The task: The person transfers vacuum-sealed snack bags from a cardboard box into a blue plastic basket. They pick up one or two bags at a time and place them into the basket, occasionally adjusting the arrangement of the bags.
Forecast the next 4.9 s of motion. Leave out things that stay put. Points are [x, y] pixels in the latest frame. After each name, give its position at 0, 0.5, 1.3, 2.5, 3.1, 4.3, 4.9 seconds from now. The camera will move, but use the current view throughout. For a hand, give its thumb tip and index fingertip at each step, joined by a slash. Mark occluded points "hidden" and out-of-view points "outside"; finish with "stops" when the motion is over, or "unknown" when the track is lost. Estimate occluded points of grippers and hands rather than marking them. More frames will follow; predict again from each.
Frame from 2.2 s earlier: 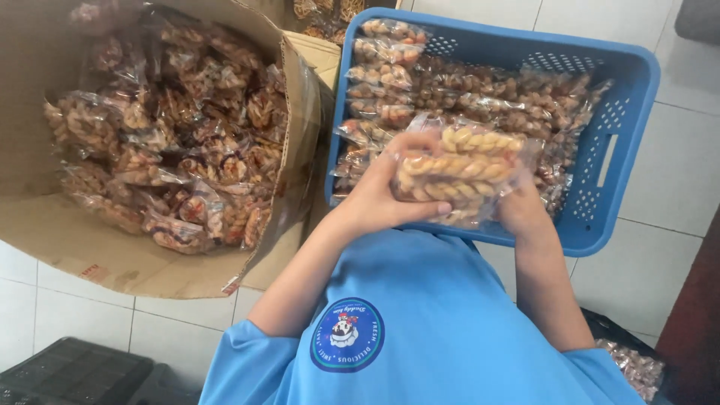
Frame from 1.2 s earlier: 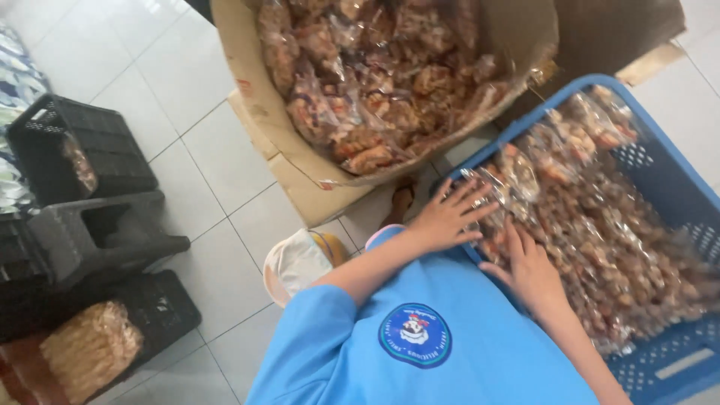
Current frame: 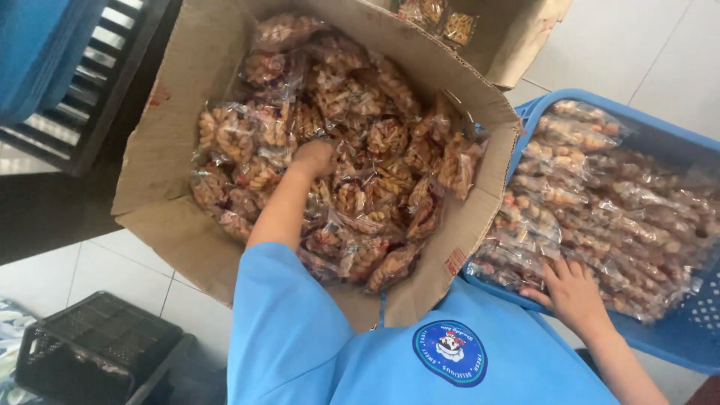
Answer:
clear bag of twisted snacks: hidden [347, 176] [374, 126] [706, 371] [602, 324] [674, 248] [601, 265]
clear bag of twisted snacks: hidden hidden hidden [584, 312] [601, 301] [677, 237] [605, 254]
left hand: [328, 167]/[328, 171] [338, 174]/[345, 170] [364, 159]/[363, 161] [596, 318]/[579, 291] [567, 280]/[580, 271] [624, 293]/[592, 267] [598, 292]/[565, 255]
right hand: [525, 294]/[540, 255] [524, 297]/[541, 257] [564, 286]/[573, 251] outside/[705, 325] [659, 339]/[613, 308] [641, 264]/[699, 234] [587, 284]/[612, 239]

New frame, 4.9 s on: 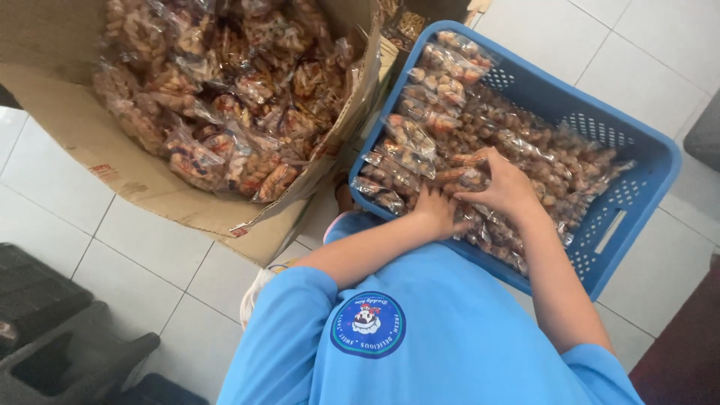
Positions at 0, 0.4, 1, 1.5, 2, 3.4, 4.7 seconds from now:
clear bag of twisted snacks: hidden hidden hidden [253, 151] [294, 103] [419, 134] [480, 150]
clear bag of twisted snacks: hidden hidden hidden hidden [328, 35] [496, 200] [476, 161]
left hand: [473, 225]/[454, 198] [448, 221]/[448, 196] [258, 175]/[267, 131] [235, 161]/[248, 135] [276, 118]/[289, 78] [419, 130]/[408, 124] [469, 176]/[486, 131]
right hand: [450, 196]/[475, 158] [443, 198]/[449, 158] [411, 202]/[447, 162] [417, 198]/[443, 150] [390, 167]/[392, 76] [506, 210]/[518, 190] [466, 183]/[471, 174]

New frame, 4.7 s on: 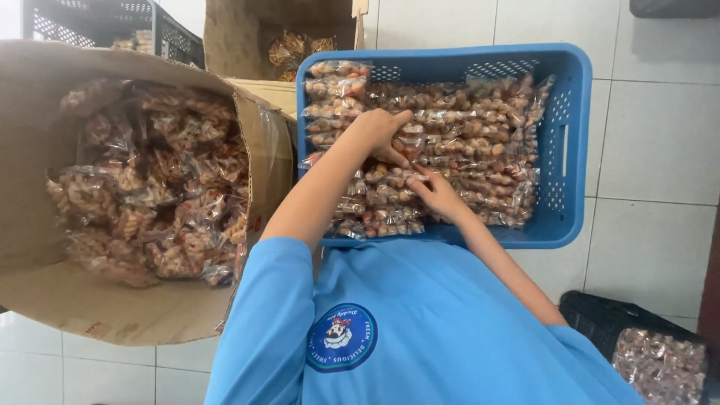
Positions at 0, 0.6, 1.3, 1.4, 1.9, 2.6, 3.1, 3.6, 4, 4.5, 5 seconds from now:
clear bag of twisted snacks: hidden hidden hidden hidden hidden [158, 128] [212, 129] [319, 123] [321, 134] [324, 155] [389, 185]
clear bag of twisted snacks: hidden hidden hidden hidden hidden hidden hidden hidden [208, 160] [188, 155] [361, 209]
left hand: [407, 171]/[403, 125] [418, 171]/[399, 140] [428, 130]/[409, 101] [376, 97]/[369, 59] [240, 184]/[228, 168] [159, 147]/[148, 120] [186, 142]/[208, 143] [273, 188]/[266, 171] [218, 174]/[216, 157] [205, 161]/[174, 142] [368, 199]/[320, 155]
right hand: [405, 180]/[411, 167] [406, 183]/[413, 195] [434, 132]/[418, 123] [437, 128]/[426, 122] [400, 139]/[409, 131] [172, 152]/[176, 126] [196, 121]/[219, 97] [317, 120]/[334, 99] [339, 124]/[322, 109] [309, 148]/[337, 134] [379, 185]/[397, 156]

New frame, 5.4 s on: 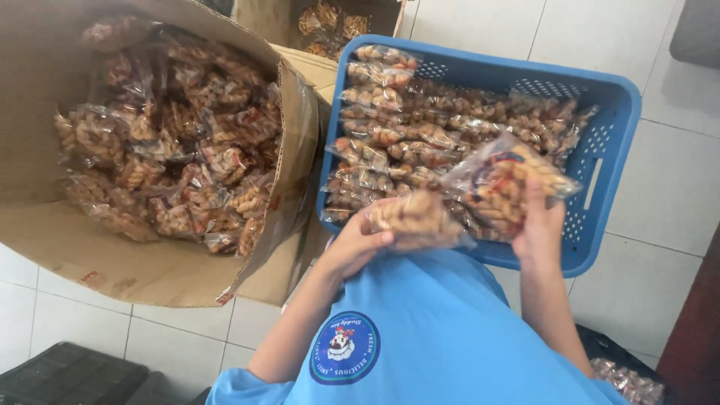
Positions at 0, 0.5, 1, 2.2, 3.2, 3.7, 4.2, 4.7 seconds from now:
clear bag of twisted snacks: [509, 189] [455, 156] [470, 171] [442, 194] [414, 101] [414, 107] [432, 96] [432, 96]
clear bag of twisted snacks: [416, 220] [446, 174] [459, 186] [440, 206] [416, 110] [414, 118] [432, 113] [432, 113]
left hand: [396, 234]/[402, 195] [420, 183]/[427, 110] [466, 185]/[460, 120] [409, 246]/[400, 190] [331, 229]/[316, 200] [385, 236]/[393, 226] [427, 207]/[404, 199] [436, 147]/[416, 138]
right hand: [520, 173]/[532, 164] [522, 182]/[448, 136] [482, 193]/[469, 171] [425, 210]/[452, 166] [394, 122]/[406, 87] [399, 112]/[412, 88] [521, 173]/[538, 150] [498, 226]/[503, 218]

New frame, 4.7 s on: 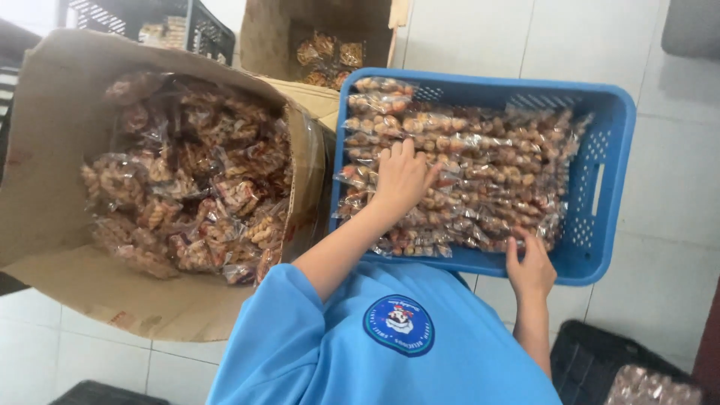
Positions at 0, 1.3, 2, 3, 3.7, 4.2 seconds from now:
clear bag of twisted snacks: hidden hidden [195, 166] [340, 218] [304, 164] [400, 176]
left hand: [441, 170]/[420, 163] [193, 147]/[210, 150] [188, 159]/[193, 161] [339, 219]/[338, 207] [310, 211]/[285, 152] [236, 132]/[245, 140]
right hand: [509, 241]/[513, 231] [448, 212]/[443, 206] [350, 180]/[344, 176] [345, 225]/[348, 210] [316, 222]/[325, 147] [399, 181]/[423, 154]

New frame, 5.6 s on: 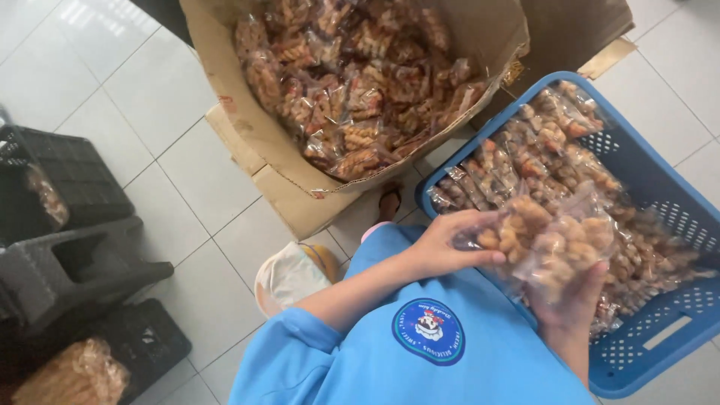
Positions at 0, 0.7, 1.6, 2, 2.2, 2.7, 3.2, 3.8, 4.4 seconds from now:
clear bag of twisted snacks: [571, 245] [577, 175] [587, 148] [610, 189] [617, 209] [605, 231] [601, 237] [595, 265] [590, 295]
clear bag of twisted snacks: [506, 234] [416, 20] [394, 63] [394, 63] [394, 63] hidden hidden hidden hidden
clear bag of twisted snacks: hidden hidden [367, 90] [367, 122] [367, 135] [407, 62] [521, 140] [550, 168] [590, 279]
left hand: [499, 257]/[505, 217] [396, 18]/outside [366, 96]/[371, 83] [371, 114]/[382, 90] [367, 146]/[375, 131] [371, 57]/[376, 42] [492, 134]/[506, 113] [540, 126]/[547, 137] [570, 300]/[600, 324]
right hand: [602, 264]/[559, 216] [598, 192]/[603, 150] [606, 161]/[593, 133] [625, 202]/[609, 179] [633, 225]/[623, 191] [628, 252]/[625, 208] [615, 257]/[630, 232] [661, 326]/[642, 290] [677, 333]/[578, 258]

